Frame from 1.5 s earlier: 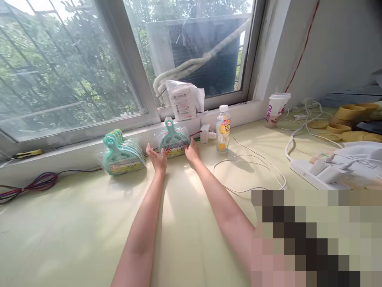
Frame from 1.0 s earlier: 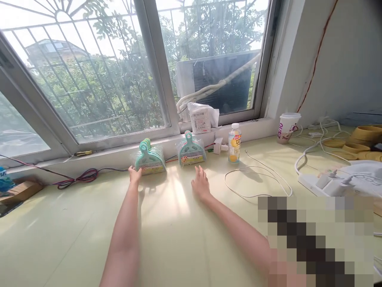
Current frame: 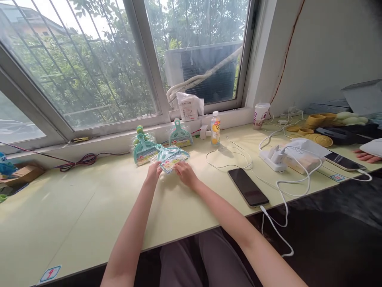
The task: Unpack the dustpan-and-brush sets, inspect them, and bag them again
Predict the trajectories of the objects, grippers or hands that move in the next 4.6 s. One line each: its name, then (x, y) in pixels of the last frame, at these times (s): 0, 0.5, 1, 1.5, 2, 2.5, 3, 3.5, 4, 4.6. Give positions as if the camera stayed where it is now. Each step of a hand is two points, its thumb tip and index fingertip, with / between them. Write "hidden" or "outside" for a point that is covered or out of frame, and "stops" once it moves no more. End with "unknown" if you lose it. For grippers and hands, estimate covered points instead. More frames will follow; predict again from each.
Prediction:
teal dustpan: (171, 157) (170, 158) (175, 161) (172, 162) (172, 164) (176, 158) (173, 162) (181, 169) (187, 169) (178, 172)
teal brush with blue bristles: (171, 156) (169, 157) (174, 161) (172, 162) (172, 164) (175, 157) (174, 162) (181, 169) (184, 171) (196, 162)
yellow printed label: (175, 163) (175, 160) (179, 163) (183, 162) (182, 164) (184, 158) (186, 163) (239, 159) stops
clear plastic bag: (171, 157) (170, 158) (173, 161) (161, 162) (151, 164) (145, 170) stops
left hand: (162, 162)/(161, 161) (164, 167)/(163, 161) (161, 162)/(165, 165) (147, 160)/(143, 158) (141, 164)/(140, 166) (168, 160)/(168, 157) (167, 164)/(167, 161) (171, 164)/(174, 166) (176, 164)/(179, 164) (168, 167)/(170, 167)
right hand: (176, 169)/(173, 169) (182, 160)/(180, 162) (182, 164)/(185, 158) (182, 164)/(183, 157) (183, 165)/(183, 158) (186, 161)/(187, 155) (185, 167)/(186, 169) (200, 153)/(196, 161) (183, 162)/(183, 164) (194, 154)/(191, 161)

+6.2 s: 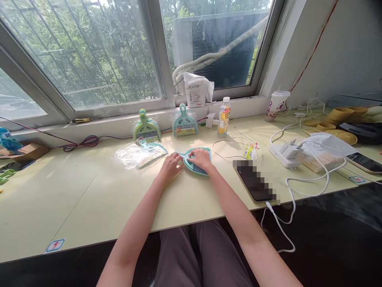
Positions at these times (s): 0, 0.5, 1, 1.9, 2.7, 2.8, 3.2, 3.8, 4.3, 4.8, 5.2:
teal dustpan: (196, 160) (194, 163) (193, 161) (183, 158) (182, 158) (182, 158) (182, 158) (178, 152) (178, 149) stops
teal brush with blue bristles: (196, 162) (195, 165) (191, 164) (182, 159) (182, 159) (182, 159) (181, 159) (177, 152) (178, 148) stops
yellow printed label: (252, 151) (252, 151) (252, 151) (240, 145) (224, 149) (222, 149) (217, 142) (177, 156) (182, 144) (186, 141) (186, 142)
left hand: (181, 163)/(183, 162) (174, 163)/(180, 163) (175, 154)/(174, 146) (175, 155)/(175, 154) (174, 156)/(175, 155) (174, 156)/(175, 155) (175, 155)/(175, 155) (172, 150)/(174, 150) (178, 155)/(174, 149) (178, 154)/(172, 145) (178, 155)/(171, 146)
right hand: (188, 159)/(190, 158) (185, 162)/(186, 161) (187, 155)/(189, 154) (243, 150)/(239, 147) unknown

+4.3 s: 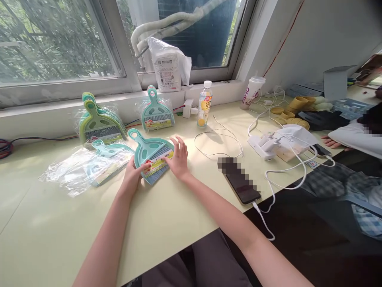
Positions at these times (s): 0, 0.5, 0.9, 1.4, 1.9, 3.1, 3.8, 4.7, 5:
teal dustpan: (152, 155) (150, 151) (150, 153) (152, 153) (159, 152) (155, 165) (159, 151) (156, 152) (160, 147)
teal brush with blue bristles: (152, 153) (150, 149) (150, 151) (152, 151) (158, 150) (153, 163) (158, 149) (156, 151) (160, 146)
yellow printed label: (158, 163) (161, 157) (160, 158) (162, 159) (167, 160) (161, 173) (166, 163) (163, 167) (167, 161)
clear plastic bag: (78, 170) (78, 170) (78, 170) (78, 170) (107, 157) (107, 164) (117, 144) (148, 141) (153, 137)
left hand: (152, 163)/(146, 154) (153, 162)/(142, 149) (152, 163)/(141, 150) (116, 161)/(103, 147) (106, 171)/(118, 163) (98, 171)/(98, 166) (108, 164)/(90, 164) (150, 167)/(146, 151) (158, 166)/(133, 151)
right hand: (162, 155)/(169, 137) (156, 157)/(162, 153) (157, 156)/(162, 151) (160, 155)/(165, 150) (166, 155)/(170, 150) (162, 165)/(163, 157) (166, 158)/(168, 153) (163, 159)/(165, 155) (166, 156)/(168, 152)

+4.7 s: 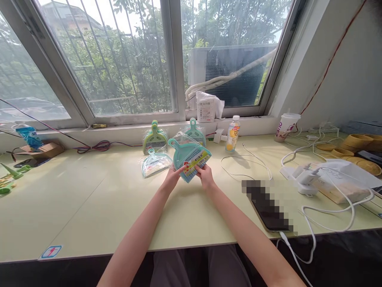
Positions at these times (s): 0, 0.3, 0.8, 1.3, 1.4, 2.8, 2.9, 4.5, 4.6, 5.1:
teal dustpan: (190, 158) (193, 155) (189, 160) (191, 162) (191, 162) (191, 156) (191, 155) (182, 160) (182, 161) (189, 163)
teal brush with blue bristles: (190, 157) (193, 155) (188, 159) (189, 160) (189, 160) (191, 156) (191, 154) (181, 159) (182, 160) (189, 162)
yellow printed label: (195, 163) (198, 160) (192, 164) (194, 165) (194, 165) (196, 162) (196, 161) (183, 166) (184, 166) (190, 169)
clear plastic bag: (187, 148) (190, 147) (183, 152) (184, 154) (184, 155) (188, 149) (189, 149) (182, 160) (182, 161) (189, 163)
left hand: (185, 166)/(183, 157) (190, 168)/(175, 156) (182, 166)/(182, 168) (183, 168)/(185, 167) (182, 170)/(185, 167) (183, 165)/(175, 152) (176, 160)/(154, 153) (173, 167)/(176, 166) (174, 168)/(176, 166) (183, 173)/(183, 169)

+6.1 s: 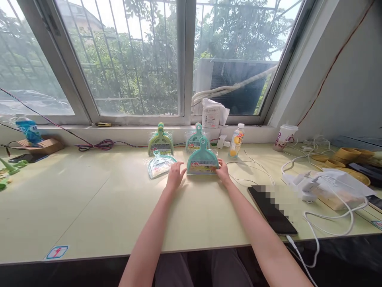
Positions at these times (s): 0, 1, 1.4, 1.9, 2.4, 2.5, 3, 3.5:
teal dustpan: (203, 160) (198, 142) stops
teal brush with blue bristles: (203, 160) (198, 142) stops
yellow printed label: (203, 168) (197, 149) stops
clear plastic bag: (203, 160) (198, 142) stops
teal dustpan: (161, 165) (162, 164) (163, 165) (172, 167) (184, 165) (184, 162) (192, 162) (200, 159)
teal brush with blue bristles: (161, 164) (162, 164) (163, 164) (171, 165) (183, 164) (184, 161) (193, 162) (200, 158)
yellow printed label: (162, 170) (164, 169) (165, 169) (174, 171) (188, 170) (190, 167) (201, 169) (207, 165)
clear plastic bag: (161, 165) (162, 164) (163, 165) (172, 167) (185, 165) (186, 161) (194, 162) (149, 153)
left hand: (183, 168)/(184, 165) (154, 169)/(147, 164) (152, 170)/(145, 165) unknown
right hand: (210, 168)/(215, 160) (204, 149)/(210, 143) (202, 151)/(206, 143) (184, 177)/(181, 170) (198, 175)/(189, 175) (195, 173)/(189, 175) (201, 164)/(207, 163) (208, 160)/(212, 159)

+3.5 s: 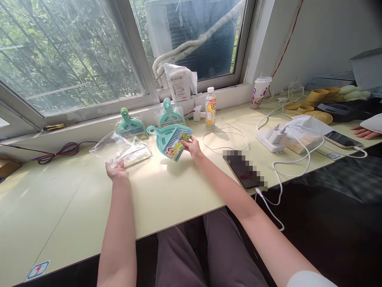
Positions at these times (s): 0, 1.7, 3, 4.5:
teal dustpan: (172, 140) (168, 159) (185, 159) (173, 154)
teal brush with blue bristles: (172, 140) hidden (185, 162) (174, 155)
yellow printed label: (178, 146) (218, 140) stops
clear plastic bag: (112, 149) (111, 161) stops
left hand: (109, 160)/(113, 155) (158, 154)/(158, 160) (168, 162)/(170, 166) (170, 155)/(167, 149)

